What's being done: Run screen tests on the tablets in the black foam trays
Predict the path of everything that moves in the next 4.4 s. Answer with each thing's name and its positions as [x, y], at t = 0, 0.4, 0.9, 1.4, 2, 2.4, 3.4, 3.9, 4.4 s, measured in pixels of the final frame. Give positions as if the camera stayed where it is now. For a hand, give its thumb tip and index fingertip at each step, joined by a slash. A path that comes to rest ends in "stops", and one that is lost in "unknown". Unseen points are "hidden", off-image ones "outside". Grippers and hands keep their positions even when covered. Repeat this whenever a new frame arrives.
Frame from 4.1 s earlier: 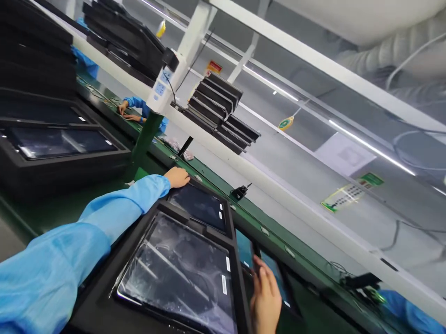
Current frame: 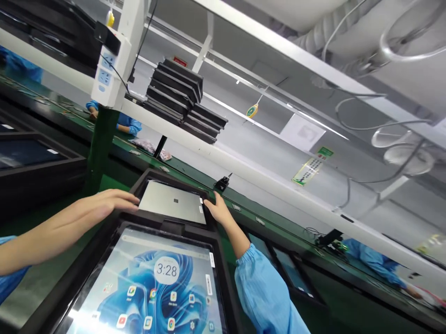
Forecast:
right hand: [204, 199]/[207, 191] [202, 201]/[202, 202] [204, 211]/[204, 200] [201, 214]/[204, 200] [201, 211]/[202, 202] [202, 208]/[203, 201] [202, 208]/[202, 201] [201, 209]/[202, 201] [199, 212]/[202, 201]

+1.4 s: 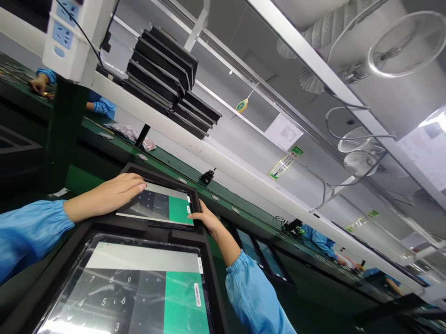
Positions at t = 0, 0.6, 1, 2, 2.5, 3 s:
left hand: [145, 186]/[145, 187] [139, 189]/[144, 189] [138, 189]/[143, 190] [137, 190]/[144, 188] [137, 193]/[137, 192] [138, 189]/[142, 180]

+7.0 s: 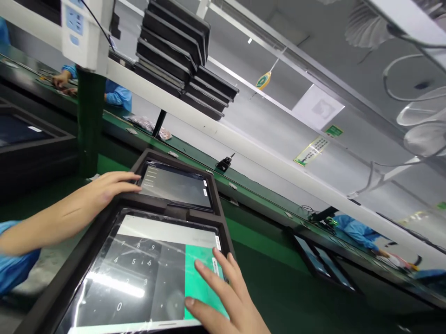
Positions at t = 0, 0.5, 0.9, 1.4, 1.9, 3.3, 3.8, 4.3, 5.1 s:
black foam tray with two tablets: [171, 213] [171, 213] [171, 213] [171, 213] [171, 213] [273, 297] [270, 261] [268, 235] [268, 235]
right hand: [193, 328]/[184, 295] [146, 323]/[145, 274] [137, 249]/[124, 238] [150, 240]/[138, 220] [144, 254]/[134, 244] outside unknown

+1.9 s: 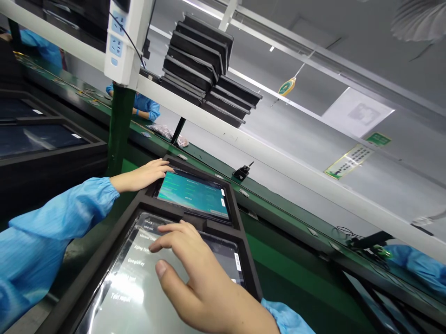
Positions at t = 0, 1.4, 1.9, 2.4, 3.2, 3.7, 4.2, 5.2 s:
black foam tray with two tablets: [188, 221] outside [300, 294] [296, 260] stops
right hand: [159, 267]/[150, 254] outside unknown

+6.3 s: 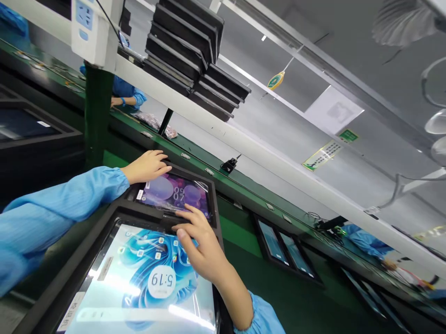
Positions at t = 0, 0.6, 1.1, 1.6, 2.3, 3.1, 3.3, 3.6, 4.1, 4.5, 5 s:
right hand: [180, 230]/[172, 230] [164, 226]/[164, 231] [205, 247]/[203, 225] [175, 232]/[171, 237] [184, 214]/[179, 239] [206, 231]/[204, 262] [206, 233]/[204, 262] [201, 226]/[202, 254] [134, 310]/[120, 283] outside/[90, 332] [208, 197]/[216, 183]

